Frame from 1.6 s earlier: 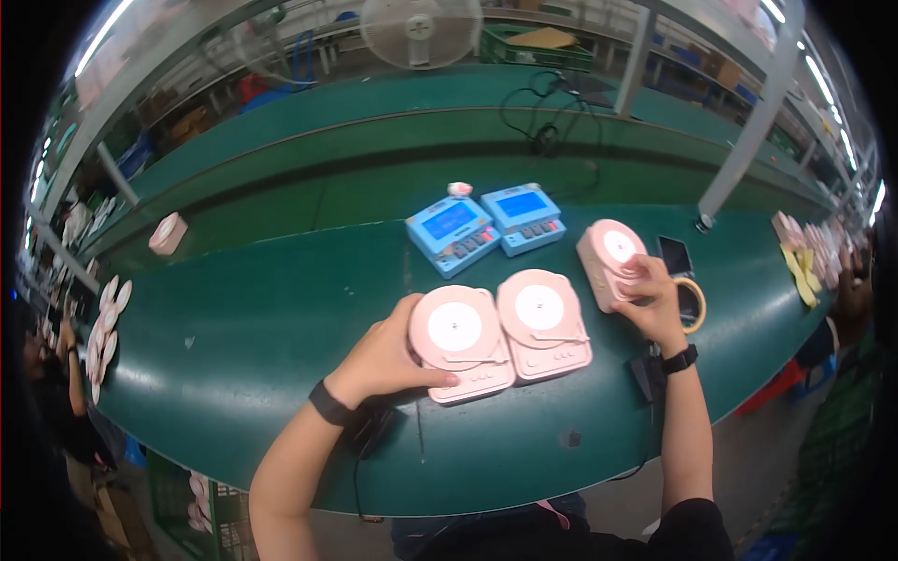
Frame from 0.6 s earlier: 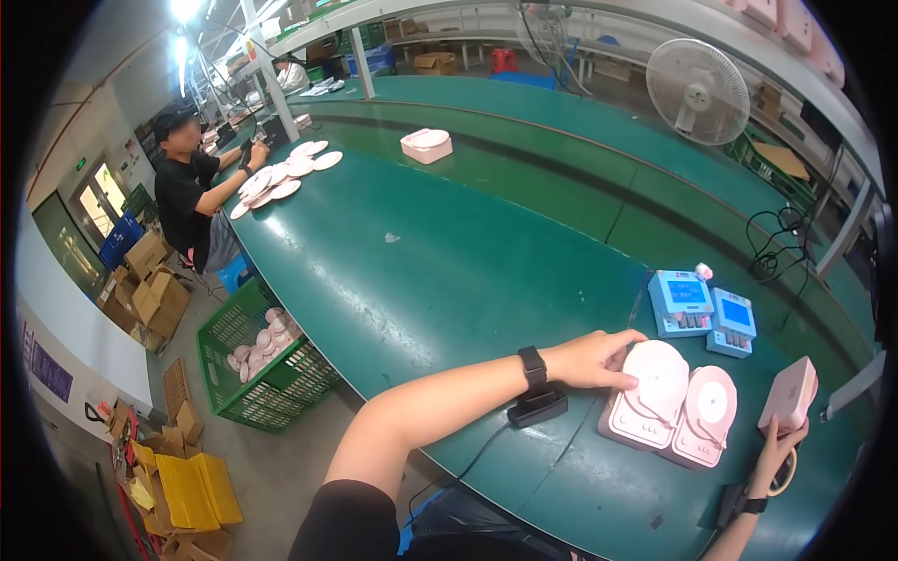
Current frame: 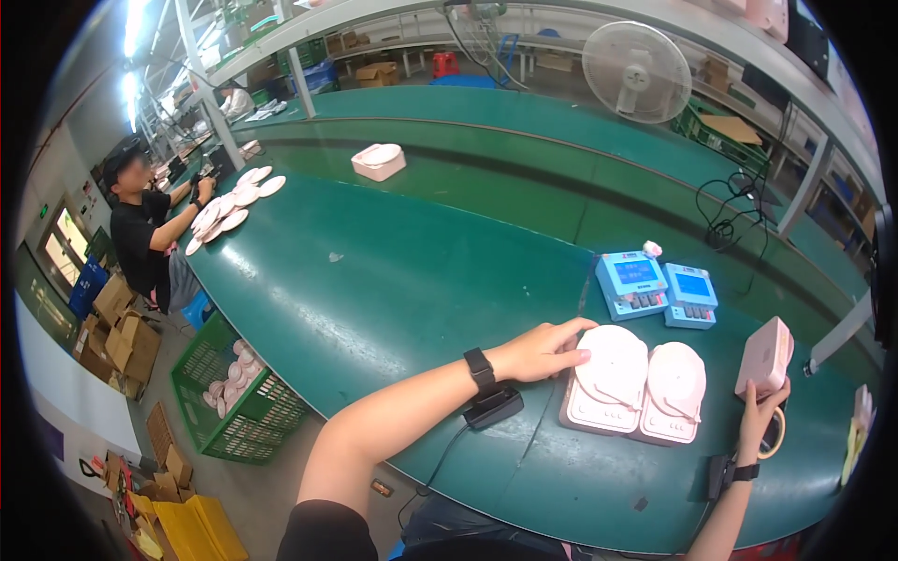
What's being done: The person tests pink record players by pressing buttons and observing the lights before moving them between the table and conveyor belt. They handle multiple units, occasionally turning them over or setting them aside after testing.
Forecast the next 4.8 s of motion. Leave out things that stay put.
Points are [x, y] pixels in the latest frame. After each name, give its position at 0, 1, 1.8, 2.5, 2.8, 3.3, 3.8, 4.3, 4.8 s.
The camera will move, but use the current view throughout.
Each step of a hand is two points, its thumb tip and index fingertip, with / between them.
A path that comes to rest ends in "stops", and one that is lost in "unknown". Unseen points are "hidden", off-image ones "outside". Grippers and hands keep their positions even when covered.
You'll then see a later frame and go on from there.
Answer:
pink record player: [765, 359] [787, 301] [813, 302] stops
pink record player: [606, 379] [607, 381] [625, 392] [607, 383] [618, 384] [608, 384] stops
left hand: [591, 356]/[598, 331] [588, 361]/[596, 333] [605, 354]/[609, 341] [591, 345]/[592, 336] [598, 345]/[600, 338] [596, 351]/[599, 337] [590, 354]/[604, 313] [579, 352]/[595, 314] [574, 408]/[602, 317]
right hand: [756, 384]/[784, 373] [774, 311]/[793, 312] [703, 332]/[708, 259] [660, 321]/[669, 243] [635, 326]/[623, 250] [674, 390]/[675, 309] [648, 450]/[670, 389] [646, 438]/[700, 367] [669, 428]/[711, 361]

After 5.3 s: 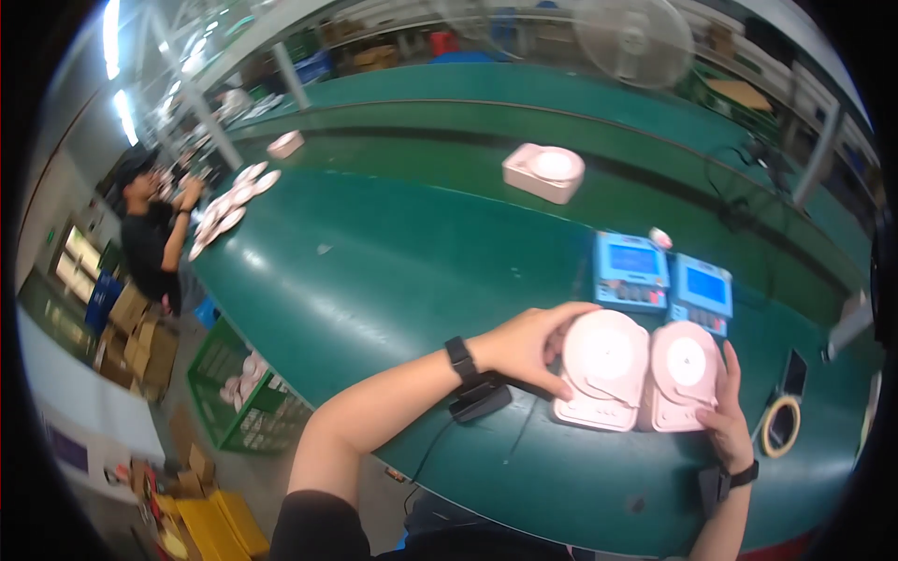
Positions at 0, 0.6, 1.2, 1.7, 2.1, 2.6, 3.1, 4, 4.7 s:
pink record player: [683, 374] [685, 371] [676, 371] [677, 370] [693, 370] [682, 366] [678, 366] [697, 365] [763, 351]
pink record player: [543, 171] [543, 171] [543, 171] [543, 171] [543, 171] [654, 201] [497, 232] [510, 362] [508, 366]
left hand: [563, 398]/[593, 306] [552, 394]/[579, 304] [566, 398]/[593, 299] [566, 397]/[595, 302] [573, 292]/[583, 227] [628, 209]/[659, 177] [490, 264]/[483, 191] [471, 397]/[515, 307] [471, 403]/[506, 316]
right hand: [697, 416]/[719, 341] [681, 418]/[709, 335] [694, 413]/[708, 338] [677, 432]/[687, 402] [645, 448]/[657, 427] [650, 447]/[660, 428] [643, 438]/[657, 424] [682, 426]/[697, 408] [782, 387]/[783, 376]

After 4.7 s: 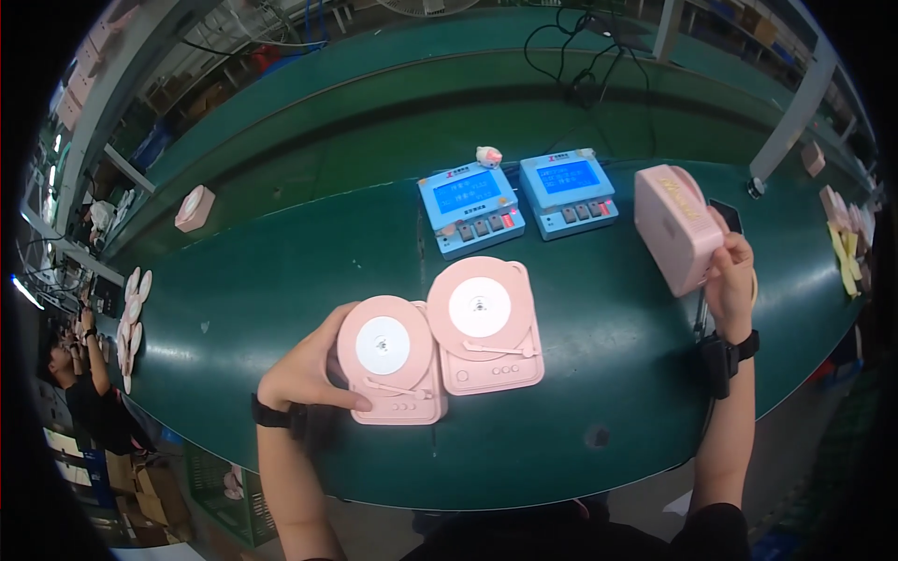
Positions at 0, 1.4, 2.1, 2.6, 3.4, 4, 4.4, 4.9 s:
pink record player: [678, 227] [694, 126] [806, 153] stops
pink record player: [485, 324] [485, 324] [559, 312] [567, 314] [561, 321] [562, 320] [560, 322] [550, 321]
pink record player: [391, 359] [462, 359] [485, 341] [464, 334] [443, 342] [446, 342] [449, 342] [441, 343]
left hand: [372, 411]/[372, 309] [436, 414]/[421, 314] [457, 398]/[436, 294] [449, 415]/[423, 291] [436, 424]/[402, 293] unknown
right hand: [719, 256]/[716, 243] [691, 141]/[701, 108] [583, 377]/[567, 262] [608, 348]/[598, 253] [584, 359]/[577, 271] [578, 387]/[568, 345] [572, 400]/[565, 385] [572, 392]/[565, 378]

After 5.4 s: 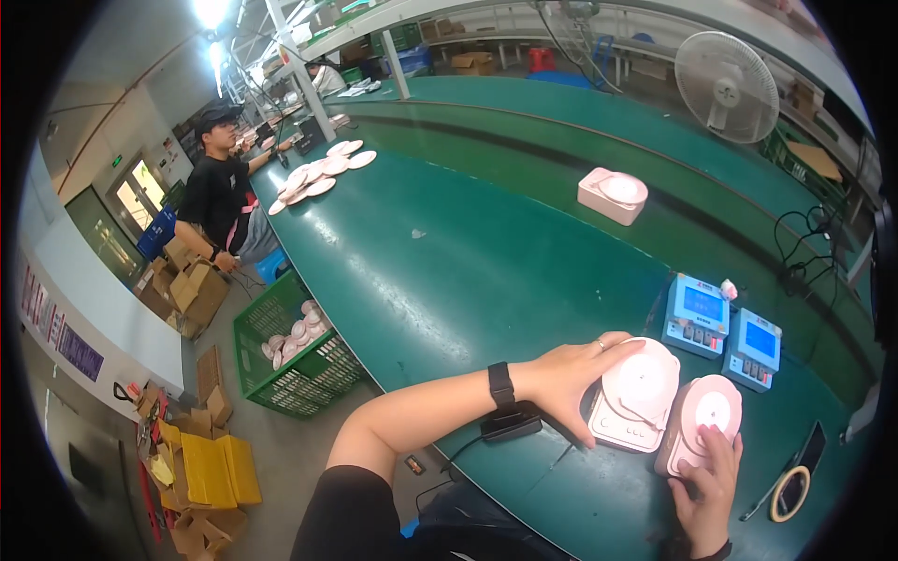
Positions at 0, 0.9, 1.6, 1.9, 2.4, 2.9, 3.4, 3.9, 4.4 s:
pink record player: [700, 425] [710, 424] [723, 427] [768, 434] [822, 396] [842, 353] hidden hidden hidden
pink record player: [634, 393] [634, 396] [634, 396] [634, 396] [634, 396] [634, 396] [634, 396] [698, 431] [696, 449]
pink record player: [613, 195] [613, 195] [656, 238] [566, 313] [559, 365] [626, 409] [634, 410] [643, 418] [642, 423]
left hand: [581, 444]/[638, 336] [597, 226]/[624, 164] [608, 256]/[650, 196] [536, 335]/[556, 256] [511, 382]/[551, 313] [573, 437]/[604, 356] [584, 439]/[608, 359] [575, 447]/[631, 339] [576, 440]/[632, 327]
right hand: [675, 488]/[685, 477] [658, 494]/[671, 474] [662, 484]/[674, 464] [702, 482]/[720, 466] [808, 406]/[830, 394] [834, 375]/[847, 367] [733, 464]/[782, 388] [666, 485]/[727, 392] [694, 493]/[742, 406]

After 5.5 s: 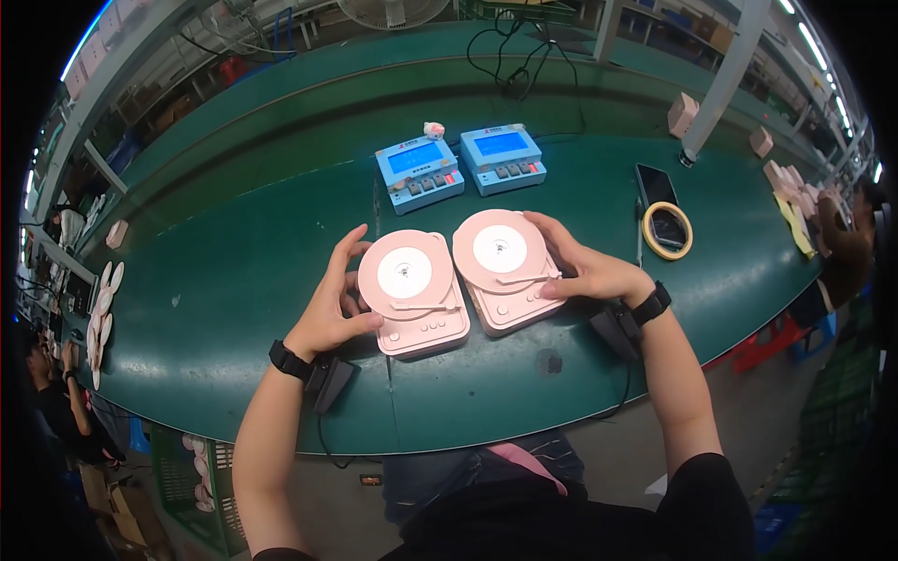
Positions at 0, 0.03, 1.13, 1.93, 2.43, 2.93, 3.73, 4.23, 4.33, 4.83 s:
left hand: [384, 322]/[358, 226] [384, 323]/[358, 226] [385, 331]/[359, 232] [380, 347]/[354, 245] stops
right hand: [543, 301]/[524, 214] [542, 300]/[525, 214] [542, 302]/[528, 215] [541, 314]/[512, 233] [541, 312]/[510, 237] [536, 320]/[504, 269] [534, 348]/[518, 331] [525, 343]/[510, 329] [524, 345]/[509, 331] [513, 348]/[500, 327]

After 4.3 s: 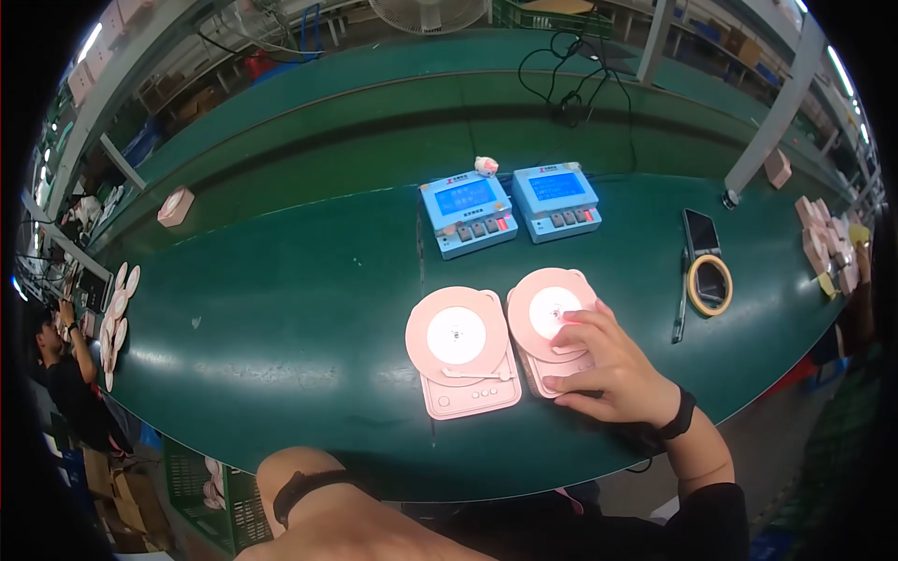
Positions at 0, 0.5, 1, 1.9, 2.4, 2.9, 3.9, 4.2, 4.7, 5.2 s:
pink record player: [556, 331] [580, 333] [635, 335] [632, 327] [696, 300] [680, 244] [673, 149] [697, 147] [754, 158] [754, 158]
pink record player: [463, 351] [463, 351] [463, 351] [463, 351] [463, 351] [463, 351] [463, 351] [463, 351] [463, 351] [525, 330]
right hand: [563, 403]/[551, 391] [552, 405]/[543, 388] [548, 403]/[543, 386] [551, 406]/[546, 386] [638, 336]/[648, 288] [662, 259]/[674, 234] [673, 152]/[678, 133] [699, 152]/[701, 151] [532, 391]/[533, 289] [558, 373]/[548, 273]

